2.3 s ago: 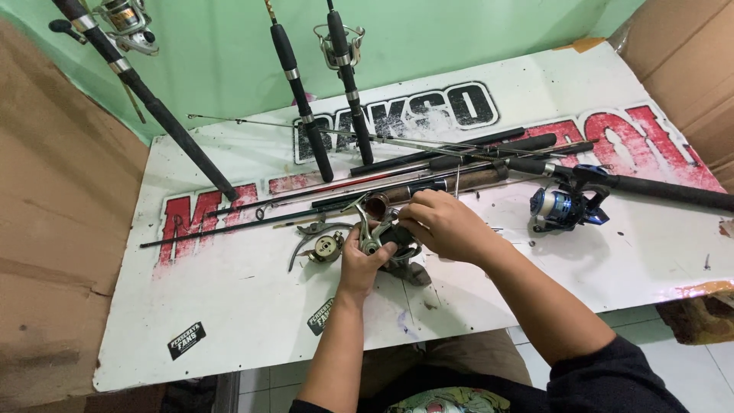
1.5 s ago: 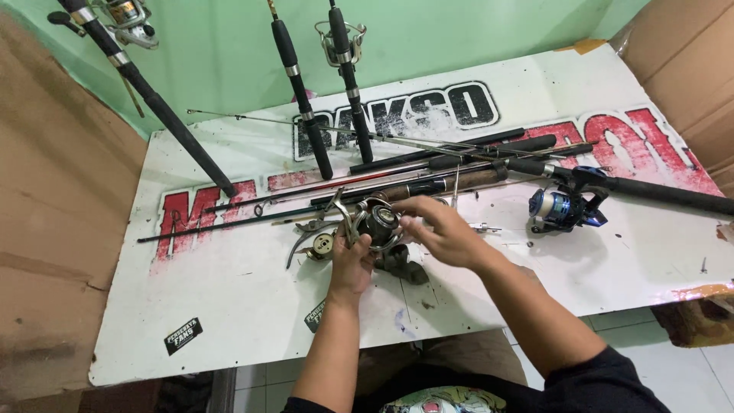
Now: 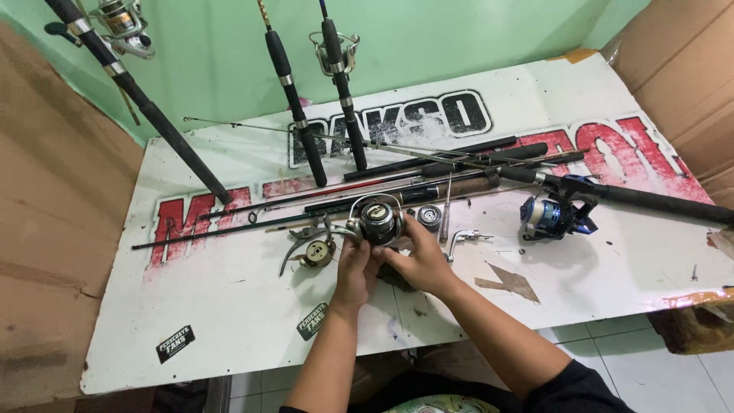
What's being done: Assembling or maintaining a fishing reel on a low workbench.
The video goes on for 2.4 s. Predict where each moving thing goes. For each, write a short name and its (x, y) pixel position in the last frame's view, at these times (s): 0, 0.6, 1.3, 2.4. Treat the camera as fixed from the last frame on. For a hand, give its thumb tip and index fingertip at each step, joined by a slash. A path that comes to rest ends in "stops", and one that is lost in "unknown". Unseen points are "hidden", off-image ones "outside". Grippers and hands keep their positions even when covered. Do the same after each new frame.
silver and black spinning reel: (375, 224) (375, 213) (381, 217) (397, 226)
left hand: (365, 242)/(369, 220) (376, 239)/(365, 218) (382, 244)/(368, 227) (364, 236)/(350, 234)
right hand: (380, 253)/(387, 214) (391, 233)/(395, 206) (382, 244)/(390, 199) (401, 238)/(411, 225)

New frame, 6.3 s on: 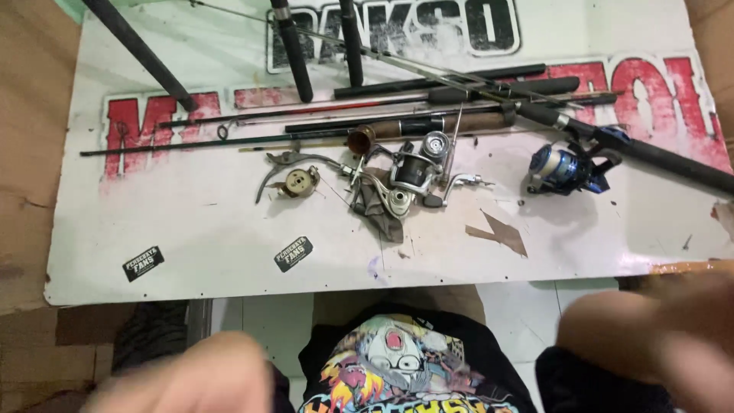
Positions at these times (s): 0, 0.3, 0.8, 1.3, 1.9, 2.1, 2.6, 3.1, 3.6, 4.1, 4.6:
silver and black spinning reel: (404, 184) (404, 184) (390, 189) (390, 190) (389, 183) (406, 173) (399, 178) (380, 177) (377, 179) (366, 172) (346, 161)
right hand: (533, 196)/(556, 157) (416, 160)/(425, 136) (403, 171)/(400, 158) (394, 177)/(396, 165) (380, 203)/(395, 156) (392, 188)/(418, 145) (390, 198)/(413, 150) (401, 185)/(409, 162) (405, 182)/(406, 168) (406, 179)/(407, 167) (413, 176)/(438, 147)

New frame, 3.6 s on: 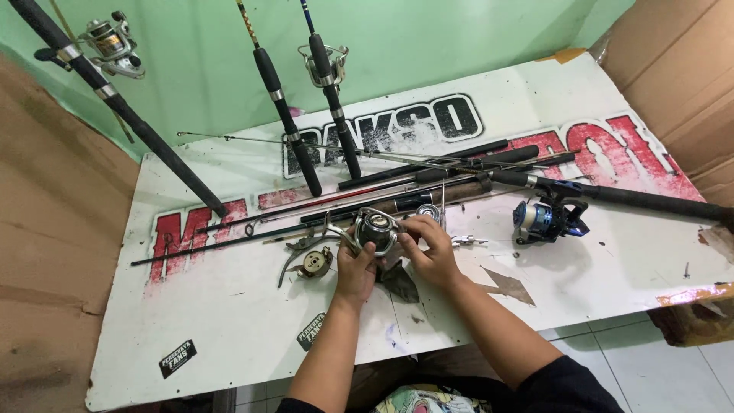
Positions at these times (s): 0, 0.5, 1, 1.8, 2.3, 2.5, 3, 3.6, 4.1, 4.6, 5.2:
silver and black spinning reel: (374, 232) (366, 228) (348, 222) (347, 224) (355, 221) (369, 225) (383, 235) (378, 236) (378, 241) (377, 236) (381, 236)
left hand: (371, 243)/(366, 224) (364, 239)/(358, 222) (348, 236)/(342, 222) (343, 239)/(343, 222) (354, 238)/(349, 221) (371, 243)/(356, 226) (384, 257)/(367, 227) (367, 245)/(363, 231) (366, 245)/(366, 234) (369, 246)/(364, 231) (372, 247)/(366, 231)
right hand: (401, 235)/(400, 223) (401, 232)/(399, 221) (410, 232)/(427, 205) (413, 240)/(412, 216) (404, 241)/(401, 225) (408, 239)/(409, 221) (407, 239)/(406, 222) (404, 245)/(402, 231) (404, 247)/(408, 243) (405, 241)/(404, 232) (408, 237)/(406, 232)

